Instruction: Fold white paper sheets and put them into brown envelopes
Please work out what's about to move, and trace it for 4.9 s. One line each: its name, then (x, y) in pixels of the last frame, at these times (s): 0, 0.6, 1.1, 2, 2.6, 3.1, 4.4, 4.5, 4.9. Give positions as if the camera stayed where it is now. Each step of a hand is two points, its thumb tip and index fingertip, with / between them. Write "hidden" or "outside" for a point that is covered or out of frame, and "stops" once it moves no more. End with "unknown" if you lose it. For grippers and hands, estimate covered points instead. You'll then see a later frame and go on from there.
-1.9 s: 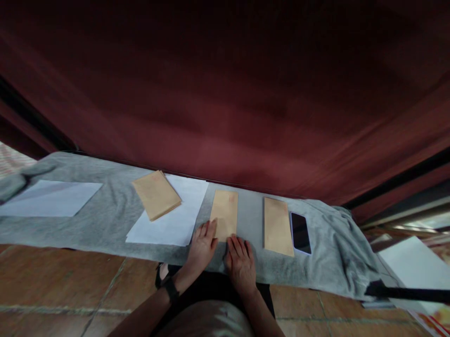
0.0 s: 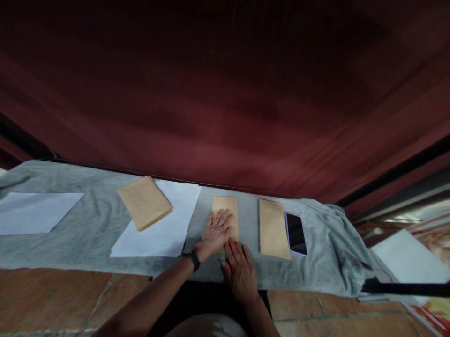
brown envelope: (226, 215) (224, 228) (225, 222) (224, 224) (224, 226) (225, 226) (224, 222) (223, 223) (224, 226)
left hand: (230, 229)/(233, 217) (236, 216)/(239, 205) (234, 233)/(239, 220) (226, 287)/(232, 253) (220, 287)/(225, 255) (213, 286)/(218, 255) (210, 282)/(218, 254) stops
right hand: (225, 262)/(225, 245) (225, 262)/(225, 244) (233, 262)/(227, 250) (234, 264)/(231, 249) (235, 269)/(233, 252) (238, 270)/(237, 253) (218, 229)/(217, 216) (218, 224)/(219, 212) (222, 212)/(228, 201)

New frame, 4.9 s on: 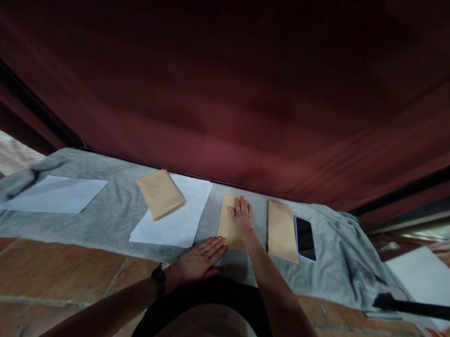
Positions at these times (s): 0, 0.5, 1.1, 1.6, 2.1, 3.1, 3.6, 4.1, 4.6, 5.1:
left hand: (217, 273)/(226, 249) (217, 268)/(226, 249) (232, 239)/(232, 222) (241, 219)/(237, 203) (242, 223)/(247, 214) (237, 266)/(246, 245) (232, 277)/(243, 250) (226, 276)/(238, 250) (216, 272)/(228, 249) (216, 273)/(228, 249)
right hand: (232, 209)/(238, 200) (233, 238)/(236, 223) (241, 260)/(237, 247) (245, 260)/(239, 249) (246, 259)/(239, 249) (245, 260)/(240, 250) (246, 261)/(240, 250) (247, 261)/(241, 249) (249, 260)/(243, 249) (232, 259)/(232, 244)

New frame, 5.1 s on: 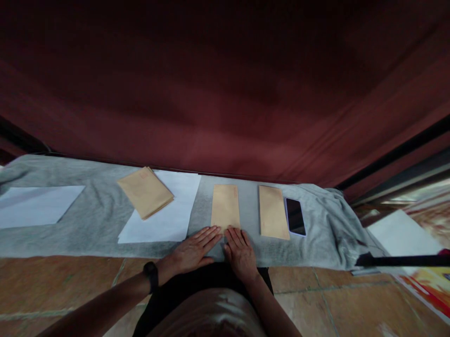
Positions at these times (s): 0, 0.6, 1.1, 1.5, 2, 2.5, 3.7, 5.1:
left hand: (212, 260)/(221, 237) (212, 259)/(220, 237) (211, 257)/(219, 237) (214, 260)/(221, 236) (224, 242)/(229, 225) (231, 224)/(235, 210) (238, 214)/(239, 201) (228, 236)/(234, 226)
right hand: (226, 246)/(225, 232) (237, 247)/(236, 232) (230, 247)/(229, 233) (227, 249)/(225, 234) (227, 249)/(225, 235) (227, 248)/(224, 235) (228, 247)/(225, 232) (235, 248)/(230, 233)

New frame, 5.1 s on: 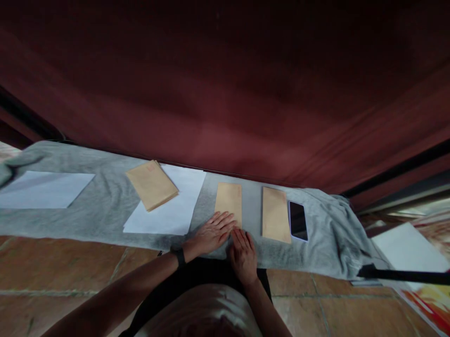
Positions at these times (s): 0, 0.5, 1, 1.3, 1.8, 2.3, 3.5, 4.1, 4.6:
brown envelope: (229, 206) (228, 206) (229, 207) (228, 207) (228, 207) (228, 208) (228, 208) (229, 206) (248, 209)
left hand: (229, 234)/(236, 225) (222, 239)/(232, 229) (219, 246)/(230, 234) (219, 249)/(230, 234) (218, 252)/(226, 234) (217, 250)/(224, 234) (212, 238)/(218, 234) (213, 233)/(220, 231) (214, 231)/(219, 228)
right hand: (236, 247)/(232, 232) (235, 247)/(232, 231) (235, 247)/(232, 232) (236, 247)/(232, 232) (237, 248)/(236, 233) (240, 250)/(238, 235) (243, 239)/(241, 230) (232, 228)/(231, 232) unknown

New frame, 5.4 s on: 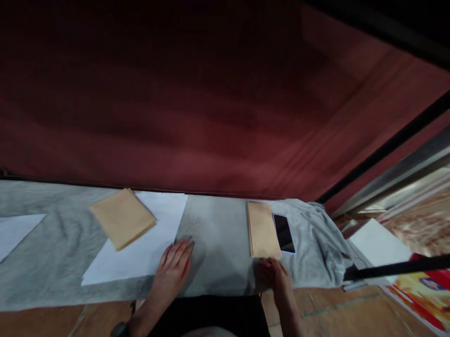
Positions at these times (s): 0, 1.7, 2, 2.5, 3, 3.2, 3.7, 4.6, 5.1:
white paper sheet: hidden (199, 249) (217, 238) (215, 236) (215, 233) (216, 236) (215, 236) (212, 240) (213, 240)
left hand: (187, 261)/(192, 248) (230, 280)/(233, 261) (208, 278)/(220, 259) (213, 275)/(217, 257) (207, 257)/(212, 238) (205, 253)/(206, 236) (200, 249)/(194, 234) (210, 217)/(212, 206) (205, 211)/(200, 202)
right hand: (271, 258)/(267, 261) (231, 252)/(230, 252) (241, 248)/(241, 249) (241, 247)/(241, 237) (209, 251)/(209, 236) (213, 248)/(216, 233) (224, 250)/(234, 234) (216, 216)/(216, 207) (224, 210)/(231, 202)

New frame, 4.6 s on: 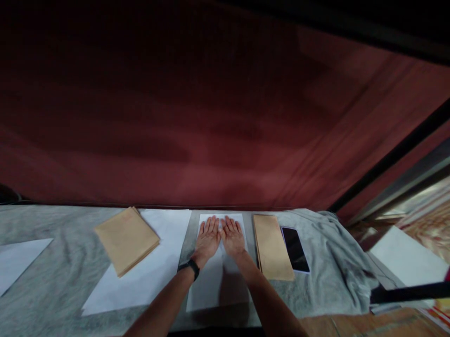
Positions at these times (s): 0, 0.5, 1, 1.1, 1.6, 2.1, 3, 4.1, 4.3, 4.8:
left hand: (217, 232)/(218, 220) (211, 226)/(205, 216) (218, 257)/(218, 239) (223, 283)/(228, 261) (208, 300)/(222, 287) (201, 304)/(214, 291) (218, 282)/(220, 260) (206, 269)/(200, 250) (216, 259)/(216, 241) (217, 243)/(217, 230)
right hand: (222, 231)/(222, 221) (231, 225)/(238, 215) (232, 225)/(239, 216) (232, 225)/(239, 216) (232, 244)/(235, 231) (232, 264)/(234, 247) (221, 274)/(220, 257) (235, 273)/(244, 253) (228, 262)/(231, 245) (226, 244)/(230, 231)

